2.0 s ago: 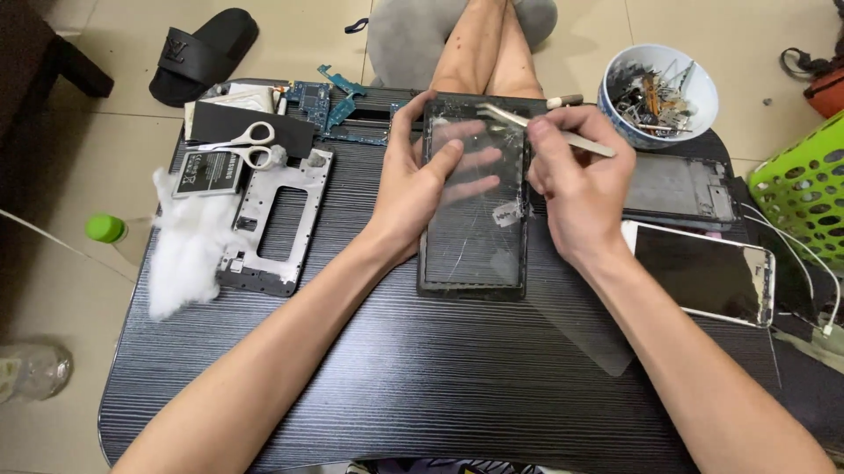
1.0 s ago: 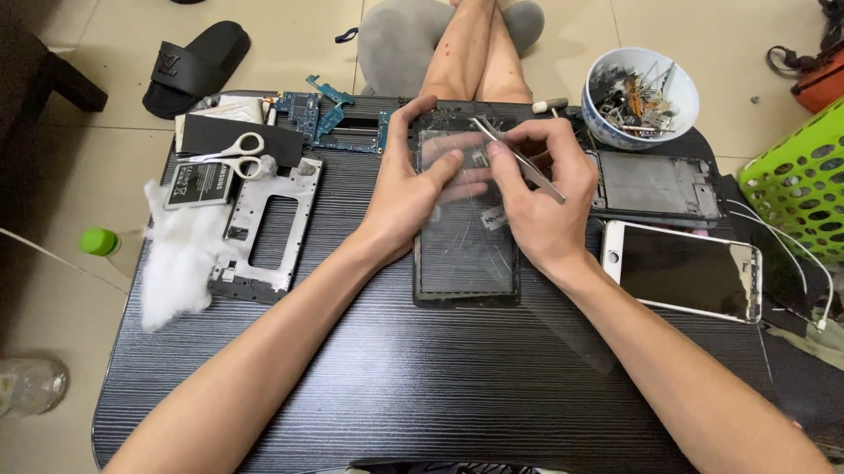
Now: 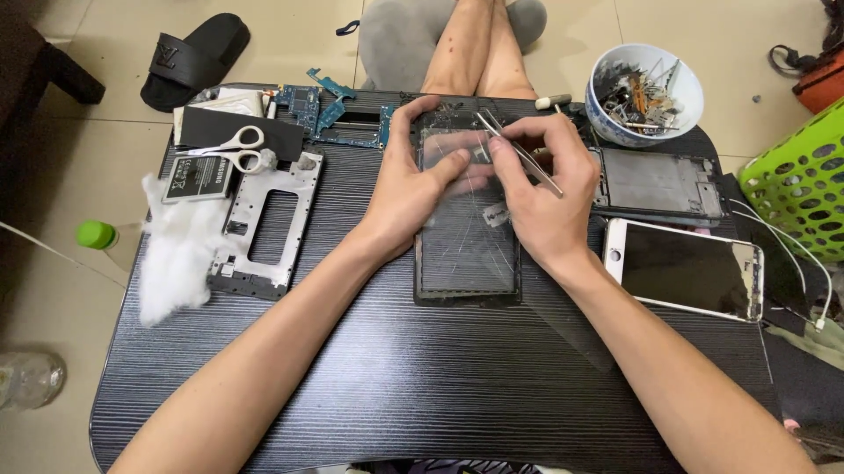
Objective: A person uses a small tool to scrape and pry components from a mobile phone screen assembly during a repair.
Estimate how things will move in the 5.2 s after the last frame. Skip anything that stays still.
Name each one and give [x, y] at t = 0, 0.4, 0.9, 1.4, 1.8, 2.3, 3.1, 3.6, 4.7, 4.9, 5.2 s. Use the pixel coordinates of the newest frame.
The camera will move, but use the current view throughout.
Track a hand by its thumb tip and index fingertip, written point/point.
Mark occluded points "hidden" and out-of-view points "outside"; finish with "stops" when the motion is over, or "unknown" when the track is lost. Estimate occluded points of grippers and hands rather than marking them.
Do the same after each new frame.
curved metal tweezers: [520, 153] [517, 154] [515, 158] [505, 161] [501, 164] [504, 159] [505, 159] [502, 161] [516, 157] [515, 155] [523, 156]
right hand: [498, 135]/[507, 131] [496, 137]/[504, 134] [496, 143]/[501, 138] [486, 147]/[490, 144] [474, 149]/[483, 145] [476, 151]/[483, 139] [480, 151]/[485, 140] [476, 149]/[480, 143] [492, 145]/[500, 131] [493, 142]/[498, 129] [500, 141]/[507, 130]

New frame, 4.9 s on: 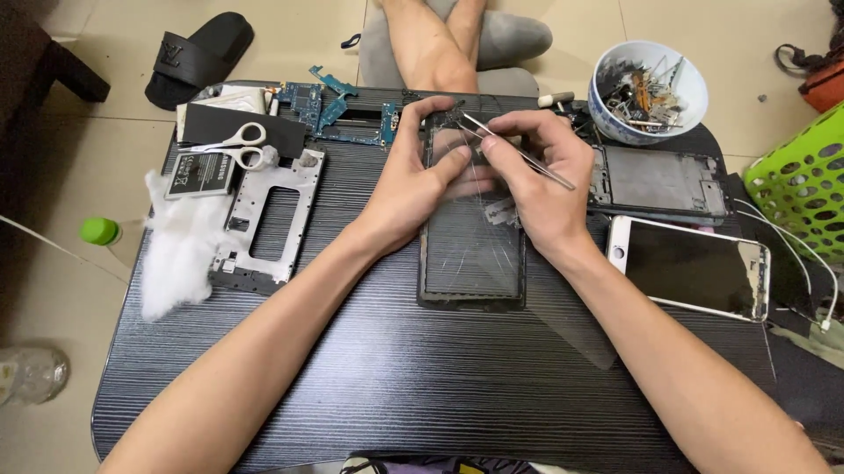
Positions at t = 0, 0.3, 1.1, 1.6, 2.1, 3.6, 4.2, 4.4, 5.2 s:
cracked glass touchscreen panel with black border: [472, 203] [472, 200] [470, 199] [470, 203] [470, 213] [465, 230] [466, 231] [468, 233] [463, 237]
curved metal tweezers: [518, 151] [526, 152] [553, 141] [555, 136] [568, 132] [576, 132] stops
left hand: [463, 152]/[449, 102] [462, 148]/[448, 98] [455, 147]/[434, 98] [463, 145]/[457, 121] [464, 153]/[466, 126] [475, 169]/[478, 131] [478, 171]/[483, 131] [474, 174]/[484, 131] [476, 180]/[490, 134]
right hand: [496, 138]/[501, 125] [503, 137]/[510, 126] [526, 124]/[532, 117] [543, 106]/[529, 128] [569, 99]/[564, 124] [588, 89]/[563, 119] [587, 89]/[562, 117] [585, 90]/[559, 120] [573, 90]/[553, 113]

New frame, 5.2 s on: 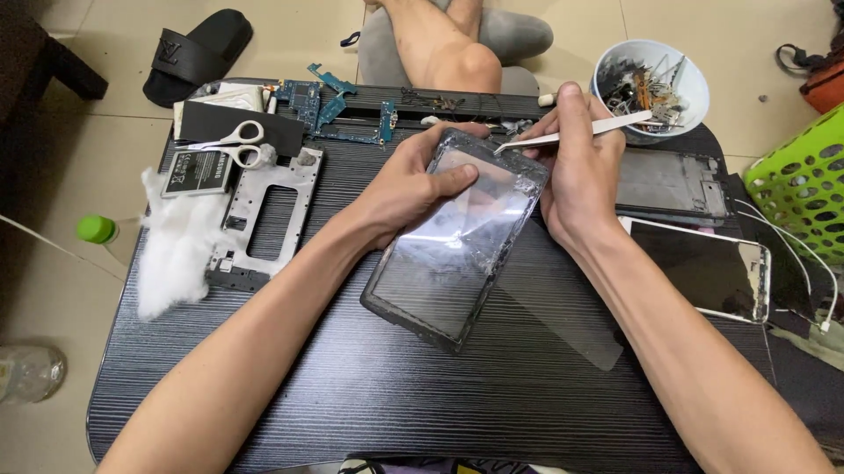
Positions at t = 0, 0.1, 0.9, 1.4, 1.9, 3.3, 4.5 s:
cracked glass touchscreen panel with black border: [460, 237] [459, 239] [456, 242] [455, 244] [460, 239] [438, 235] [442, 232]
curved metal tweezers: [575, 133] [575, 132] [571, 133] [570, 134] [575, 133] [536, 130] [521, 147]
left hand: [473, 179]/[487, 133] [475, 181]/[489, 134] [477, 188]/[493, 143] [481, 188]/[493, 147] [479, 178]/[491, 157] [444, 171]/[449, 133] [452, 171]/[450, 139]
right hand: [570, 89]/[550, 112] [571, 89]/[554, 126] [561, 96]/[549, 133] [559, 92]/[549, 134] [589, 90]/[551, 142] [510, 145]/[524, 127] [507, 149]/[514, 147]

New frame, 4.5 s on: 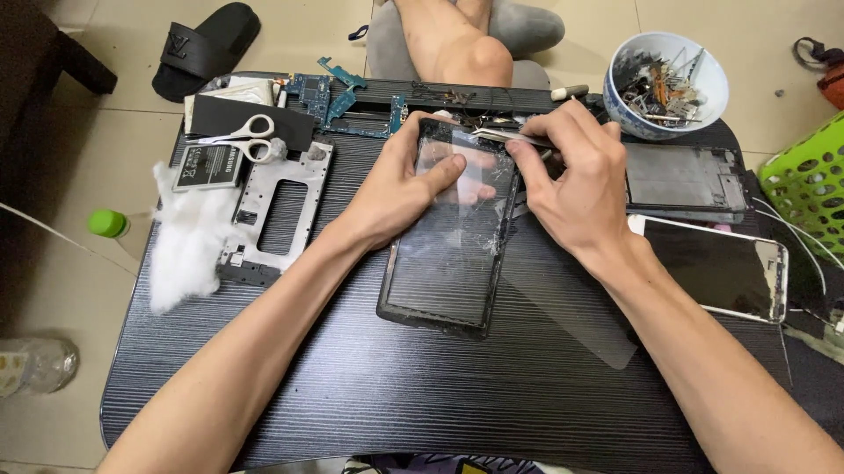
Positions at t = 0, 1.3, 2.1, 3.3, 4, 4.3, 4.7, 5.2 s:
curved metal tweezers: [530, 140] [521, 132] [521, 132] [520, 132] [524, 136] [515, 138] [510, 140] [507, 137]
right hand: [516, 142]/[523, 140] [515, 137]/[518, 135] [522, 141]/[517, 145] [520, 141]/[516, 152] [514, 135]/[523, 130] [503, 130]/[518, 134] stops

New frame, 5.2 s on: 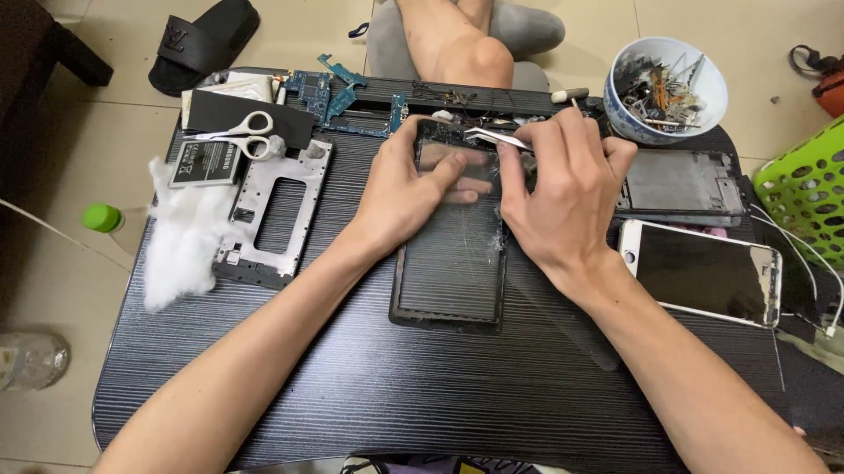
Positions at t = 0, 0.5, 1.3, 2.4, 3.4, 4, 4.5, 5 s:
curved metal tweezers: [512, 141] [514, 144] [523, 146] [522, 142] [522, 140] [522, 137] [531, 128] [521, 136]
right hand: [505, 136]/[514, 137] [501, 143]/[513, 142] [511, 147]/[513, 150] [515, 142]/[509, 150] [515, 139]/[514, 145] [518, 136]/[514, 143] [529, 123]/[528, 127] [513, 129]/[520, 131]

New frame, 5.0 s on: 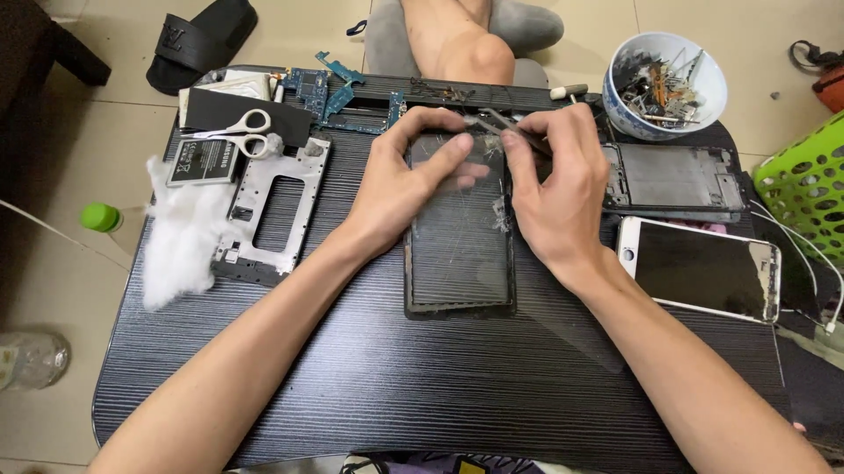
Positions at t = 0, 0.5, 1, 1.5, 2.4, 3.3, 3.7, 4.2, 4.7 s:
curved metal tweezers: [520, 133] [509, 139] [511, 134] [517, 150] [630, 125] [508, 137] stops
left hand: [464, 138]/[465, 123] [458, 135]/[462, 138] [460, 144]/[463, 150] [461, 135]/[464, 139] [464, 155]/[474, 148] [456, 157]/[450, 112] [454, 154]/[446, 109] [454, 155]/[450, 118] [451, 151]/[452, 117]
right hand: [512, 126]/[519, 128] [495, 137]/[509, 137] [504, 130]/[513, 134] [485, 152]/[496, 146] [638, 97]/[637, 99] [503, 142]/[510, 131] [502, 142]/[503, 127] [501, 140]/[497, 129] [500, 135]/[498, 134]

